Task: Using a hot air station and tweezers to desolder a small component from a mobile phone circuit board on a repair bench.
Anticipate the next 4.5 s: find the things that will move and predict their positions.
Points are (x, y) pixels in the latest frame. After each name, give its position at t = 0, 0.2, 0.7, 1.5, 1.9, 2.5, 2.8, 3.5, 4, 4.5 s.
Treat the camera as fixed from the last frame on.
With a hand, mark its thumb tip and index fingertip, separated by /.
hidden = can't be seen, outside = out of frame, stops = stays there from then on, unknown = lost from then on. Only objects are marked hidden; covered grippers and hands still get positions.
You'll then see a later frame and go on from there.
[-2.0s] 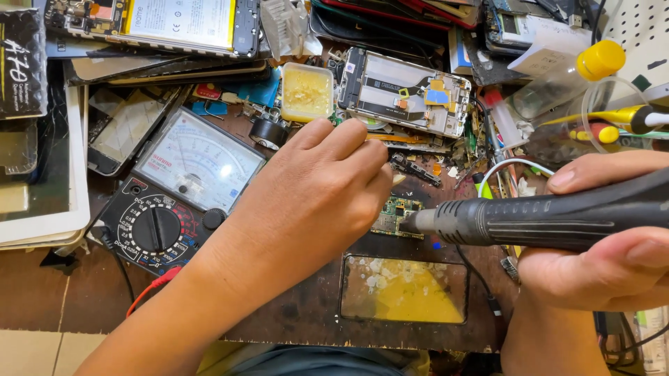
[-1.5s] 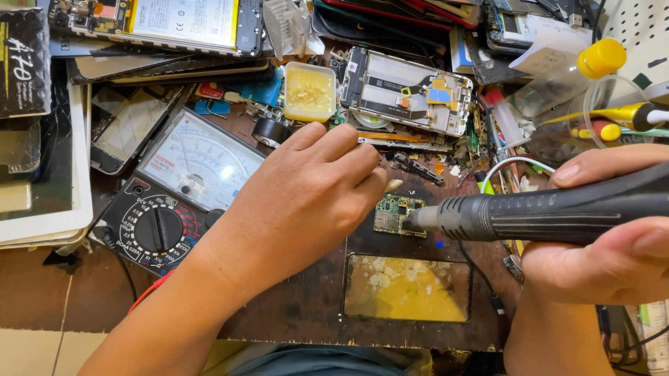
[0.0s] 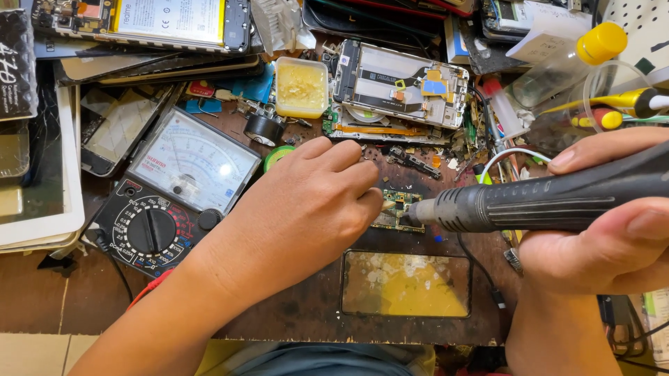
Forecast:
left hand: (360, 197)/(342, 218) (362, 196)/(345, 217) (364, 194)/(347, 220) (367, 211)/(361, 242) (373, 212)/(369, 244) (374, 216)/(369, 241) (367, 222)/(365, 247) (362, 223)/(356, 247) (363, 211)/(346, 230) (351, 208)/(341, 225)
right hand: (655, 202)/(601, 183) (651, 203)/(593, 190) (649, 204)/(589, 194) (656, 209)/(596, 206) (658, 209)/(596, 208) (655, 213)/(590, 210) (657, 217)/(591, 209) (655, 215)/(595, 209) (656, 210)/(593, 200) (650, 208)/(590, 199)

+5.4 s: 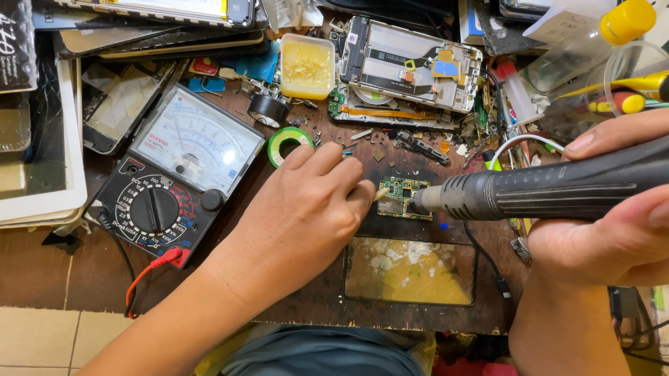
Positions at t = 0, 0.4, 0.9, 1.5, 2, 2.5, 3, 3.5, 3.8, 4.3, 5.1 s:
black hot air gun: (549, 191) (549, 190) (547, 189) (546, 189) (551, 187) (562, 184) (562, 185) (568, 186) (567, 182) (557, 189) (552, 191)
flux-stained cotton swab: (382, 193) (383, 193) (384, 193) (378, 193) (386, 194) (387, 169) (387, 174) (389, 179) (387, 179) (385, 182) (383, 187)
left hand: (358, 189)/(346, 203) (361, 210)/(360, 237) (356, 194)/(346, 216) (342, 192)/(343, 205) (362, 186)/(346, 217) (359, 164)/(351, 177) (367, 169)/(359, 174) (364, 171)/(359, 177) (369, 175)/(361, 178) (367, 178)/(360, 180) (355, 186)/(353, 192)
right hand: outside/(607, 185) outside/(605, 185) outside/(599, 180) (668, 189)/(602, 177) outside/(610, 177) outside/(668, 144) outside outside/(653, 146) outside/(638, 153) outside/(626, 184) (655, 196)/(625, 181)

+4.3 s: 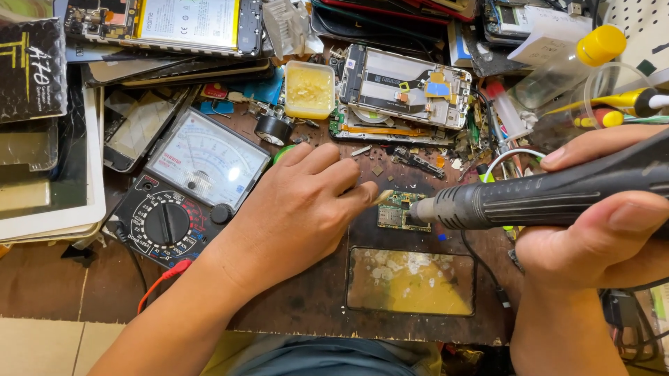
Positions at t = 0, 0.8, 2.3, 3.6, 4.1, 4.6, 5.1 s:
flux-stained cotton swab: (384, 195) (382, 200) (394, 204) (397, 206) (395, 206) (386, 206) (380, 206)
left hand: (367, 191)/(360, 194) (355, 199)/(354, 205) (374, 201)/(356, 218) (370, 203)/(360, 227) (371, 203)/(359, 227) (361, 200)/(351, 224) (358, 206)/(356, 208)
right hand: (639, 199)/(603, 192) (625, 203)/(601, 189) (631, 207)/(600, 195) (631, 214)/(593, 202) (628, 207)/(595, 195) (633, 202)/(591, 194) (635, 202)/(592, 189)

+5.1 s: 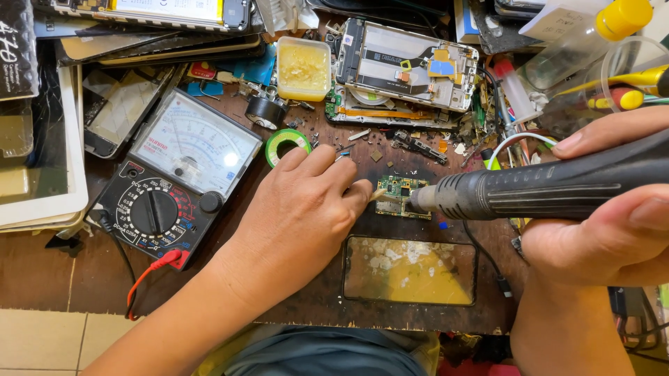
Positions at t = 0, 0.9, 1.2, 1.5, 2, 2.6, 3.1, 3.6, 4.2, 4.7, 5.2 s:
flux-stained cotton swab: (377, 194) (388, 195) (381, 195) (382, 195) (378, 197) (377, 200) (375, 200) (382, 198) (381, 200) (385, 200) (391, 200)
left hand: (354, 194)/(352, 197) (362, 197)/(353, 221) (346, 193)/(344, 214) (347, 193)/(348, 209) (340, 193)/(344, 212) (327, 203)/(347, 208) (330, 199)/(347, 207) (370, 191)/(351, 207) (363, 195)/(352, 202) (374, 193)/(350, 224) (357, 200)/(354, 230)
right hand: (662, 193)/(609, 177) (664, 190)/(601, 185) (668, 187)/(605, 184) (667, 184)/(609, 180) (665, 183)/(598, 184) (668, 192)/(599, 185) outside/(599, 190) (667, 188)/(600, 187) (666, 193)/(603, 178) (668, 196)/(595, 185) (664, 197)/(600, 179)

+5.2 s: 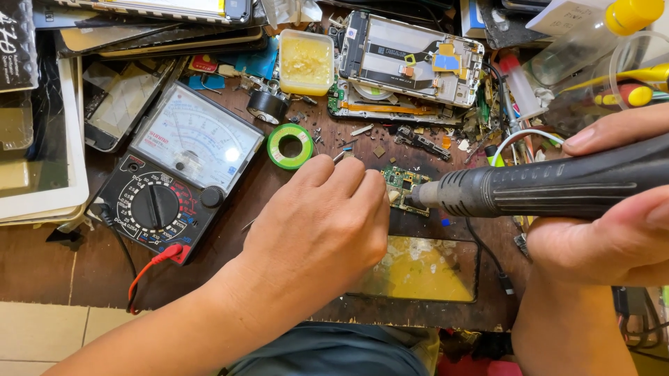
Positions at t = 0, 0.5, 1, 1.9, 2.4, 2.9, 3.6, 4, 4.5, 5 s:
flux-stained cotton swab: (393, 195) (382, 194) (372, 193) (385, 194) (375, 192) (375, 192) (373, 192) (372, 192) (373, 194) (368, 196)
left hand: (359, 195)/(356, 226) (347, 192)/(342, 209) (330, 195)/(352, 191) (355, 195)/(348, 215) (333, 192)/(347, 197) (329, 195)/(342, 203) (326, 200)/(342, 203) (327, 198)/(342, 200) (325, 197)/(350, 196) (341, 189)/(345, 197)
right hand: outside/(607, 176) outside/(607, 174) outside/(612, 168) (667, 182)/(600, 178) (659, 193)/(597, 169) (661, 201)/(593, 169) (662, 196)/(585, 179) (664, 195)/(591, 177) (666, 195)/(598, 176) (664, 191)/(598, 174)

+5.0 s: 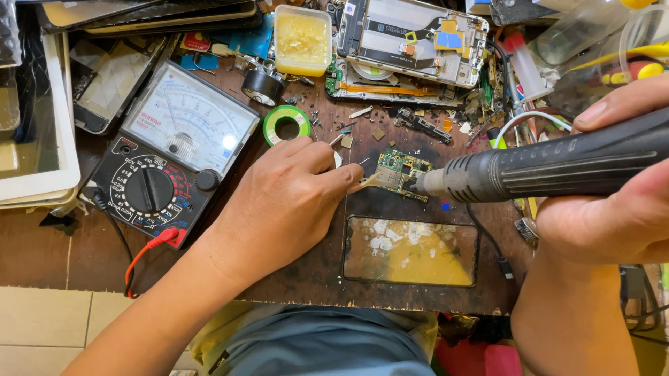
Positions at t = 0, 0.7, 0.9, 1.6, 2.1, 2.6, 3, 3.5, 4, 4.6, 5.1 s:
black hot air gun: (553, 167) (557, 171) (560, 171) (562, 171) (564, 167) (571, 165) (578, 158) (577, 160) (565, 165) stops
left hand: (341, 173)/(346, 182) (341, 171)/(350, 176) (336, 167)/(355, 172) (343, 170)/(360, 170) stops
right hand: outside/(608, 155) outside/(615, 155) outside/(615, 158) outside/(612, 155) outside/(606, 144) outside/(628, 148) outside/(619, 141) outside/(651, 145) outside/(602, 154) outside/(616, 152) outside/(614, 152)

